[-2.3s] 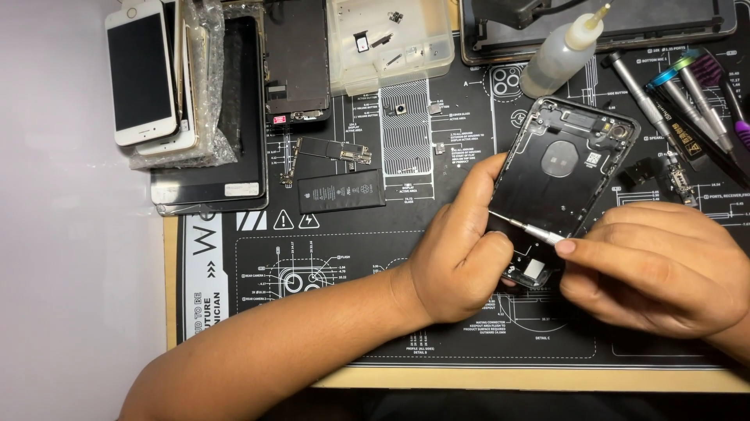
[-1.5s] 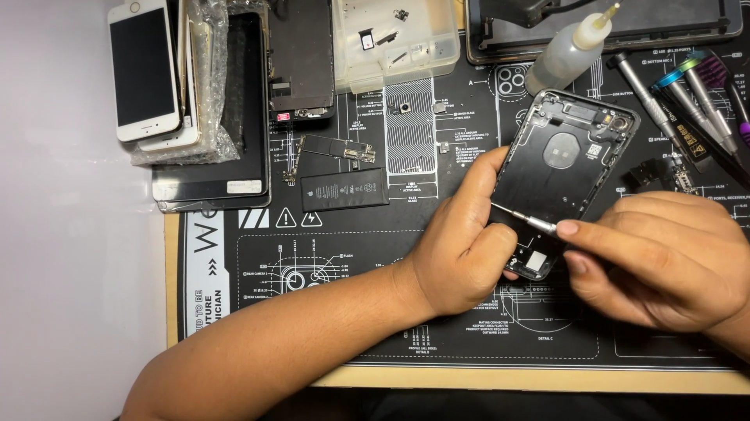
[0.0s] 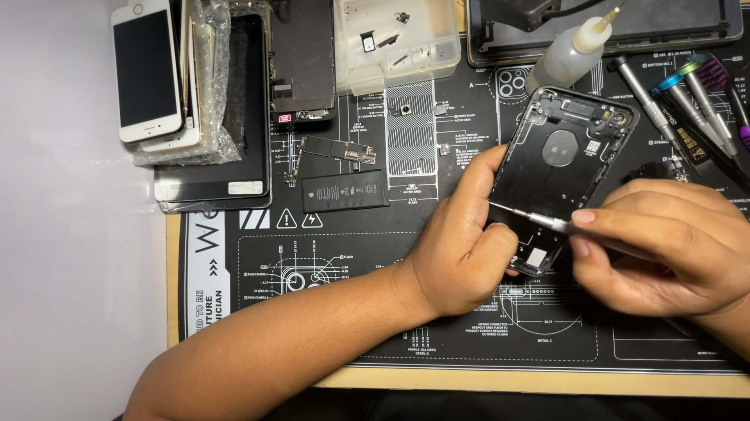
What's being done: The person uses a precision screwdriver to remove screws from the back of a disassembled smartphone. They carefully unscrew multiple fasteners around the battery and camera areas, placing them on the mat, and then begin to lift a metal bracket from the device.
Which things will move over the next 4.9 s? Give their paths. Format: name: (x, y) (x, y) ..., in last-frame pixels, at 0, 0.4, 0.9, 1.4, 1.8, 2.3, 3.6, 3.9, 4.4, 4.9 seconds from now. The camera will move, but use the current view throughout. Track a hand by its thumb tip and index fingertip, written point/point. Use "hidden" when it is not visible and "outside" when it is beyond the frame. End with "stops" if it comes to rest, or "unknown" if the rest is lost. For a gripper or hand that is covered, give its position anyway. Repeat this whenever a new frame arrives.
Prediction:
black phone rear housing: (555, 179) (557, 177) (555, 173) (550, 170) (549, 167) (550, 166) (518, 151) (520, 153) (528, 157) (526, 155)
silver precision screwdriver with red cap: (574, 230) (577, 227) (574, 229) (569, 224) (558, 219) (559, 223) (650, 179) (655, 172) stops
left hand: (499, 228)/(526, 156) (496, 223)/(526, 152) (496, 223)/(528, 146) (497, 216)/(524, 145) (499, 198)/(524, 144) (499, 204)/(521, 142) (505, 221)/(484, 123) (495, 232)/(481, 123) stops
right hand: (569, 233)/(584, 209) (578, 226)/(580, 200) (563, 235)/(578, 207) (558, 232)/(574, 208) (558, 230)/(567, 208) (562, 240)/(559, 222) (672, 191)/(665, 172) (679, 183)/(668, 166) stops

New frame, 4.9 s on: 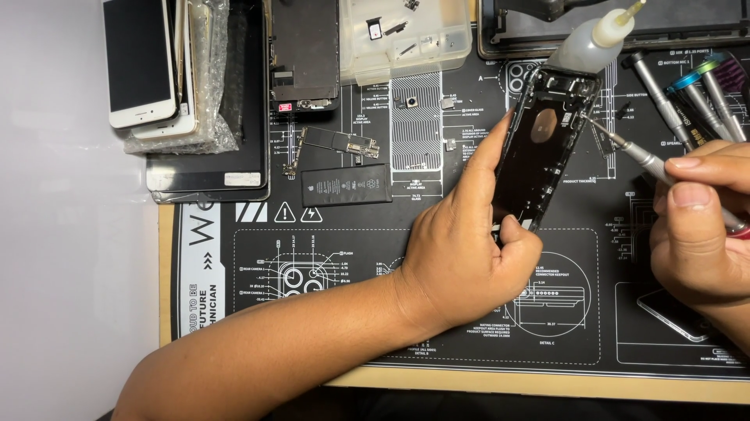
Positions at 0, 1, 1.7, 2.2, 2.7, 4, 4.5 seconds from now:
black phone rear housing: (540, 152) (374, 43) (377, 46) (375, 44) (369, 39) (617, 203) (635, 173)
silver precision screwdriver with red cap: (666, 171) (539, 194) (526, 201) (508, 197) (473, 179) (706, 236) (721, 220)
left hand: (506, 234)/(500, 117) (389, 103)/outside (394, 109)/(334, 3) (390, 104)/(330, 3) (386, 104)/outside (534, 258)/(582, 141) (551, 232)/(525, 211)
right hand: (691, 185)/(680, 167) (558, 207)/(542, 192) (543, 214)/(529, 199) (551, 224)/(515, 197) (516, 250)/(481, 181) (652, 249)/(726, 227) (635, 190)/(737, 201)

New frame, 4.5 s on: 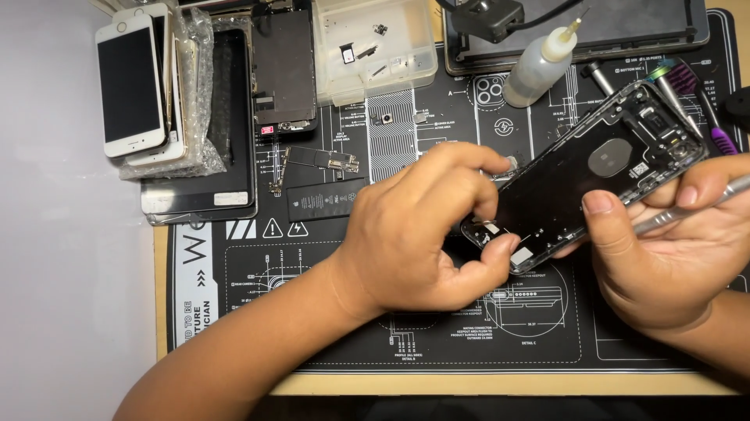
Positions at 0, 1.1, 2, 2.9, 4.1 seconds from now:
black phone rear housing: (584, 177) (600, 160) (586, 163) (521, 232) (449, 258)
silver precision screwdriver with red cap: (670, 216) (682, 200) (672, 199) (679, 189) (469, 248)
left hand: (506, 235)/(480, 217) (455, 146)/(449, 149) (415, 190)/(429, 200) (474, 240)/(487, 220) (400, 259)/(393, 260)
right hand: (593, 191)/(683, 198) (619, 184)/(696, 187) (605, 182)/(684, 186) (620, 187)/(667, 184) (495, 265)/(473, 236)

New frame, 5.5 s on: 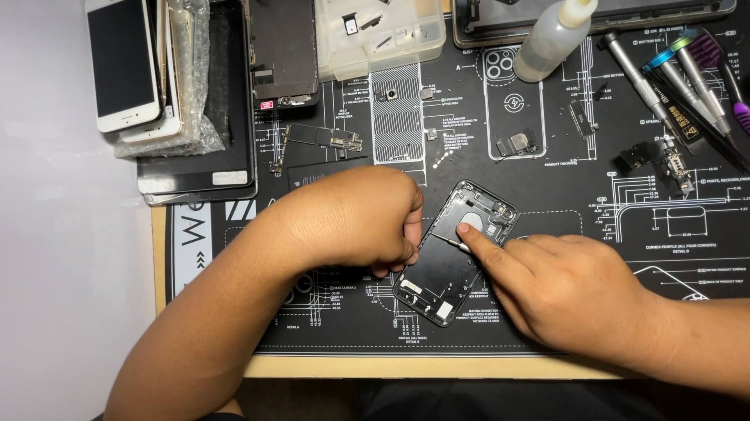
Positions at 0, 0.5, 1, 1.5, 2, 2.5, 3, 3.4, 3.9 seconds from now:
left hand: (393, 247)/(407, 265) (404, 244)/(402, 252) (411, 258)/(405, 246) (409, 258)/(407, 242) (407, 249)/(407, 250) (409, 245)/(409, 246) (409, 245)/(405, 249) (414, 252)/(404, 247) (415, 253)/(405, 246)
right hand: (496, 270)/(465, 229) (491, 273)/(463, 233) (486, 275)/(460, 237) (480, 271)/(457, 242) (479, 269)/(460, 239) (479, 267)/(469, 237) (481, 269)/(471, 236) (488, 269)/(469, 239) (489, 271)/(470, 240)

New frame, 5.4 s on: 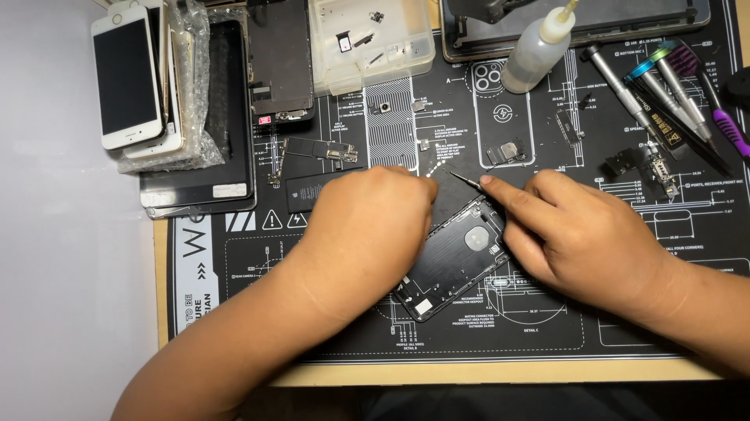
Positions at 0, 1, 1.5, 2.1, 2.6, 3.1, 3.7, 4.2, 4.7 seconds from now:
silver precision screwdriver with red cap: (483, 188) (483, 184) (489, 188) (485, 202) (473, 262) (456, 267) (454, 266) stops
left hand: (409, 209)/(408, 217) (432, 201)/(450, 173) (431, 202)/(447, 172) (402, 224)/(419, 214) (391, 239)/(398, 253) (402, 248)/(398, 255) (402, 247)/(398, 253) (394, 246)/(408, 249) (405, 251)/(419, 235)
right hand: (512, 215)/(488, 178) (513, 219)/(491, 176) (517, 226)/(496, 179) (515, 230)/(497, 190) (495, 288)/(483, 252) (492, 304)/(465, 257) (494, 299)/(463, 256) (508, 296)/(461, 255) (478, 302)/(460, 258)

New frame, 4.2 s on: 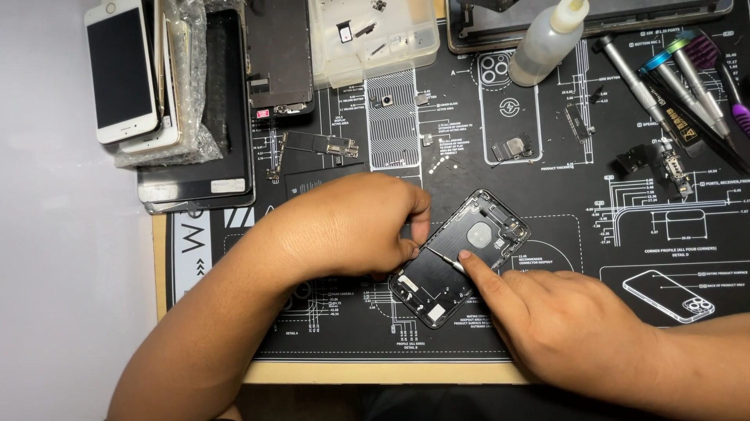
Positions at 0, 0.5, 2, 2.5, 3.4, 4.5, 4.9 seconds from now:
silver precision screwdriver with red cap: (458, 267) (457, 265) (458, 264) (459, 266) (464, 264) (499, 189) (493, 180)
left hand: (400, 247)/(413, 250) (411, 251)/(425, 235) (412, 252)/(424, 233) (412, 257)/(422, 235) (414, 256)/(424, 234) (412, 231)/(433, 217) (466, 166)/(452, 165)
right hand: (516, 298)/(468, 256) (485, 304)/(467, 259) (488, 292)/(472, 257) (484, 288)/(470, 259) (494, 286)/(476, 258) (523, 213)/(507, 180) (522, 211)/(502, 173)

